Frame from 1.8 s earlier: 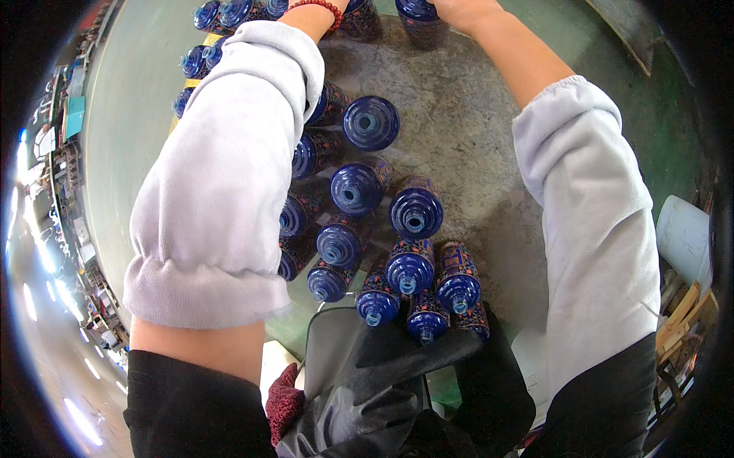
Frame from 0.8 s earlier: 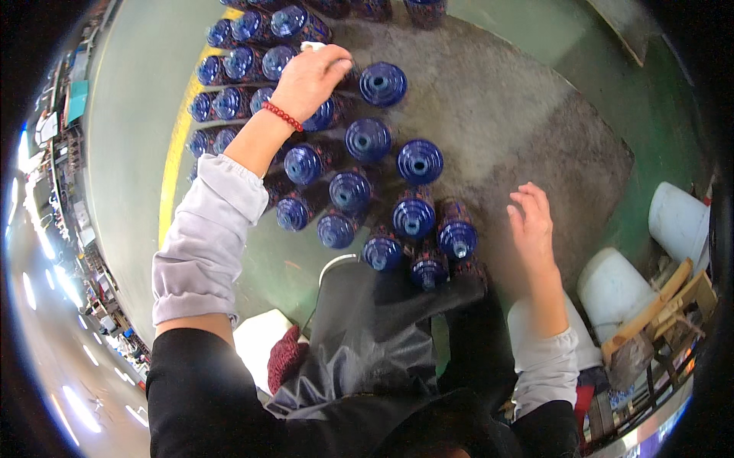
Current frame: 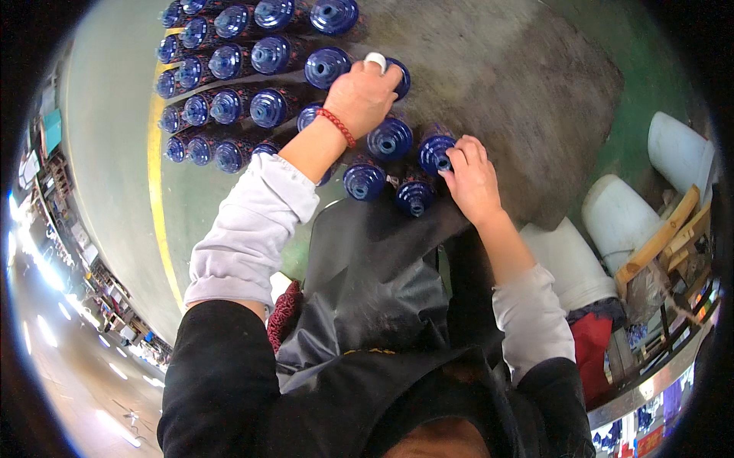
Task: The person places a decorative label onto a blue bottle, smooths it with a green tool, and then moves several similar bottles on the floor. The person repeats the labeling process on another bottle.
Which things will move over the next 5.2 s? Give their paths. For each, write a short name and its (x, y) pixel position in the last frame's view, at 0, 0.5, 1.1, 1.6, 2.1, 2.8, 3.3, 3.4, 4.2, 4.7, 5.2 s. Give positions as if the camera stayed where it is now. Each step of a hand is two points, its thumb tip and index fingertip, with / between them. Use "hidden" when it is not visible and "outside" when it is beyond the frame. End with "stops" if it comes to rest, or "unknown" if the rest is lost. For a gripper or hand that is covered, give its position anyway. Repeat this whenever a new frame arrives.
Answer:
blue bottle with patterned label: (392, 79) (404, 48) outside outside outside hidden hidden hidden hidden hidden hidden
blue bottle with patterned label: (437, 151) (439, 148) (446, 142) (461, 55) outside hidden hidden hidden hidden hidden hidden
blue bottle with patterned label: (390, 137) (390, 137) (390, 137) (390, 137) (390, 137) (396, 137) (408, 103) (420, 59) outside outside outside
blue bottle with patterned label: (415, 194) (415, 194) (415, 194) (415, 194) (415, 194) (417, 190) (414, 189) (414, 185) (475, 95) outside hidden
left hand: (396, 93)/(395, 76) (404, 45)/(395, 35) outside outside outside (393, 157)/(401, 132) (410, 102)/(404, 89) (421, 57)/(412, 42) outside outside outside
right hand: (446, 175)/(449, 153) (446, 173)/(448, 156) (459, 164)/(461, 147) (477, 64)/(483, 45) outside (431, 223)/(428, 202) (426, 211)/(418, 198) (422, 212)/(414, 200) (489, 111)/(494, 89) outside outside

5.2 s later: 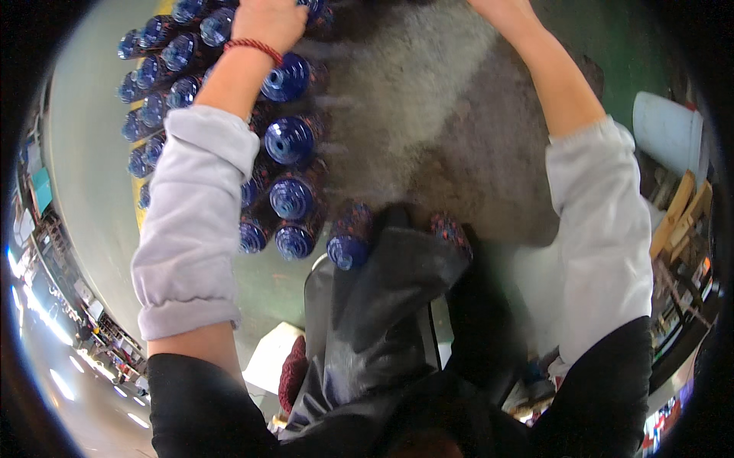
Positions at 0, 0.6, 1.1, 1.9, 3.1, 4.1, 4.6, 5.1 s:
blue bottle with patterned label: (450, 232) (448, 233) (443, 238) (450, 160) (352, 16) hidden hidden hidden
blue bottle with patterned label: (350, 238) (350, 238) (350, 238) (343, 230) (336, 244) (336, 244) (347, 245) (341, 247)
left hand: (297, 7)/outside (347, 57)/(347, 34) (434, 292)/(425, 297) (359, 253)/(359, 235) (295, 10)/outside (288, 9)/outside (354, 260)/(348, 239) (300, 256)/(281, 234)
right hand: outside (459, 269)/(460, 249) (463, 263)/(454, 246) (455, 170)/(457, 154) (362, 13)/outside (344, 51)/(346, 20) (425, 302)/(428, 299) (474, 314)/(474, 307)

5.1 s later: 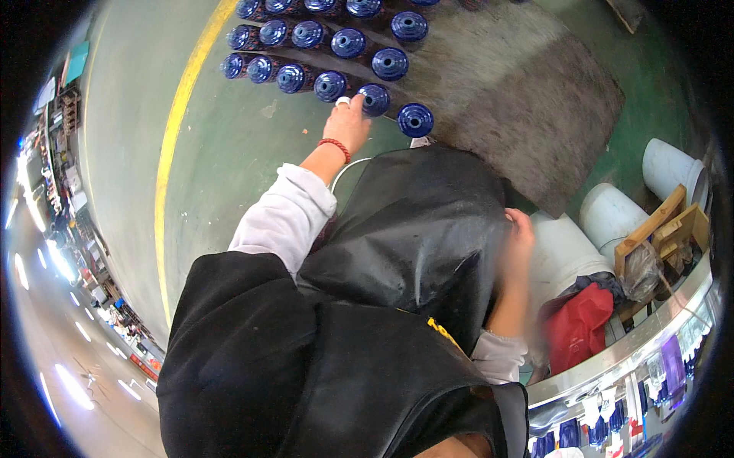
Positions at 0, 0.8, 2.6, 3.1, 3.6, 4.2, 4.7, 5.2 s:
stool with pink patterned cushion: hidden (322, 227) (318, 176) (310, 194) (342, 233) (344, 242) (350, 253) (340, 246)
left hand: (368, 122)/(361, 97) (321, 260)/(302, 215) (313, 196)/(306, 151) (313, 240)/(324, 211) (336, 260)/(363, 241) (362, 283)/(366, 274) (392, 296)/(389, 290) (378, 287)/(374, 283)
right hand: (506, 217)/(507, 210) (521, 255)/(525, 248) unknown

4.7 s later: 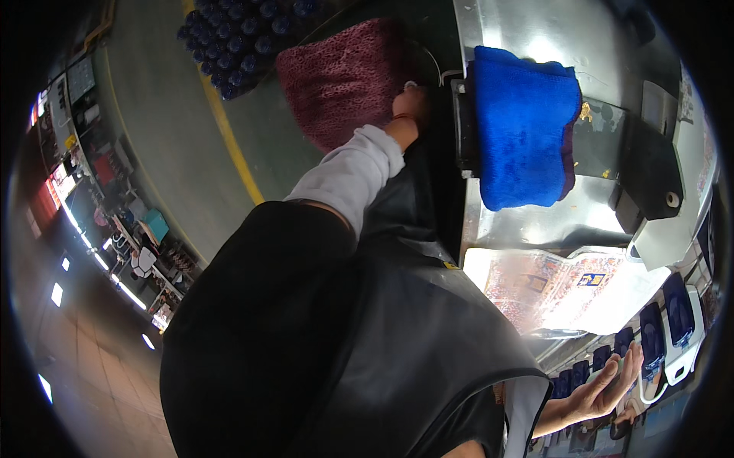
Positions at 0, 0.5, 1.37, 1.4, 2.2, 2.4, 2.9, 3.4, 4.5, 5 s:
stool with pink patterned cushion: (343, 84) (336, 89) (342, 100) (345, 100) (368, 97) (368, 91) (360, 89) (357, 85) (348, 75) (346, 76)
left hand: (426, 96)/(423, 98) (408, 101)/(406, 104) (326, 112)/(317, 98) (321, 93)/(310, 77) (378, 25)/(366, 29) (368, 14)/(362, 15) (288, 80)/(311, 77) (336, 69)/(307, 50) (294, 99)/(303, 95) (321, 130)/(333, 138)
right hand: (618, 365)/(630, 349) (603, 362)/(611, 345) (416, 146)/(437, 138) (417, 140)/(440, 135) (428, 123)/(425, 121) (444, 109)/(438, 112) (437, 81)/(443, 83) (435, 80)/(437, 86) (375, 126)/(380, 126) (407, 102)/(437, 85)

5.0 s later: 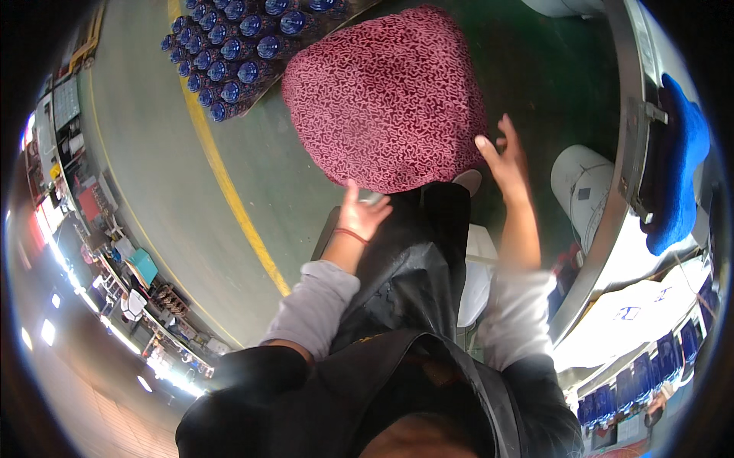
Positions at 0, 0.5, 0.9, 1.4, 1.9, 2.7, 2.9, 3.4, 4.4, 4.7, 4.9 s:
stool with pink patterned cushion: (382, 100) (377, 101) (381, 110) (374, 100) (373, 97) (378, 118) (382, 119) (373, 121) hidden hidden hidden
left hand: (347, 173)/(356, 181) (360, 173)/(377, 166) (344, 175)/(361, 168) (368, 192)/(371, 202) (302, 106)/(287, 98) (423, 129)/(436, 88) (427, 127)/(440, 84) (430, 106)/(431, 80) outside (391, 11)/outside (418, 36)/(422, 19)
right hand: (475, 139)/(503, 116) (450, 126)/(456, 109) (440, 152)/(451, 139) (444, 162)/(456, 166) (423, 137)/(430, 129) (450, 162)/(461, 159) (464, 204)/(472, 197) (502, 306)/(506, 300) (398, 275)/(400, 272) (412, 264)/(413, 261) (422, 248)/(420, 245)

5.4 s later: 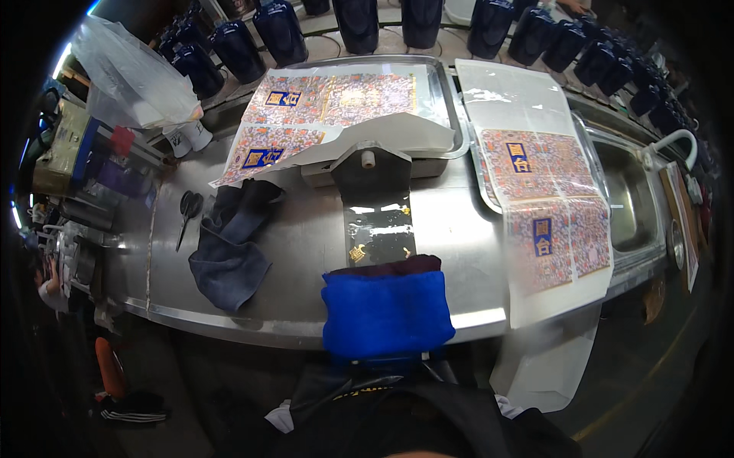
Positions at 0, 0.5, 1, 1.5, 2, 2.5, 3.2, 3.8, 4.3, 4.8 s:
dark gray cloth: (233, 244) (233, 244) (233, 244) (233, 244) (236, 235) (205, 230) (198, 244) stops
plain dark blue bottle: hidden hidden hidden hidden hidden (497, 24) (465, 26) (501, 34) (480, 213) (381, 280)
left hand: (325, 360)/(315, 353) (326, 332)/(319, 327) (321, 356)/(318, 353) (321, 375)/(321, 371) (248, 268)/(232, 237) (200, 260)/(189, 240) (272, 224)/(272, 196) (291, 221)/(297, 177) (371, 310)/(345, 87) (358, 242)/(388, 241)
right hand: (504, 381)/(504, 377) (495, 371)/(495, 368) (509, 371)/(509, 366) (503, 367)/(501, 360) (522, 370)/(516, 354) (502, 41)/(493, 23) outside (511, 8)/(520, 3) (614, 25)/(564, 11) (429, 201)/(409, 187)

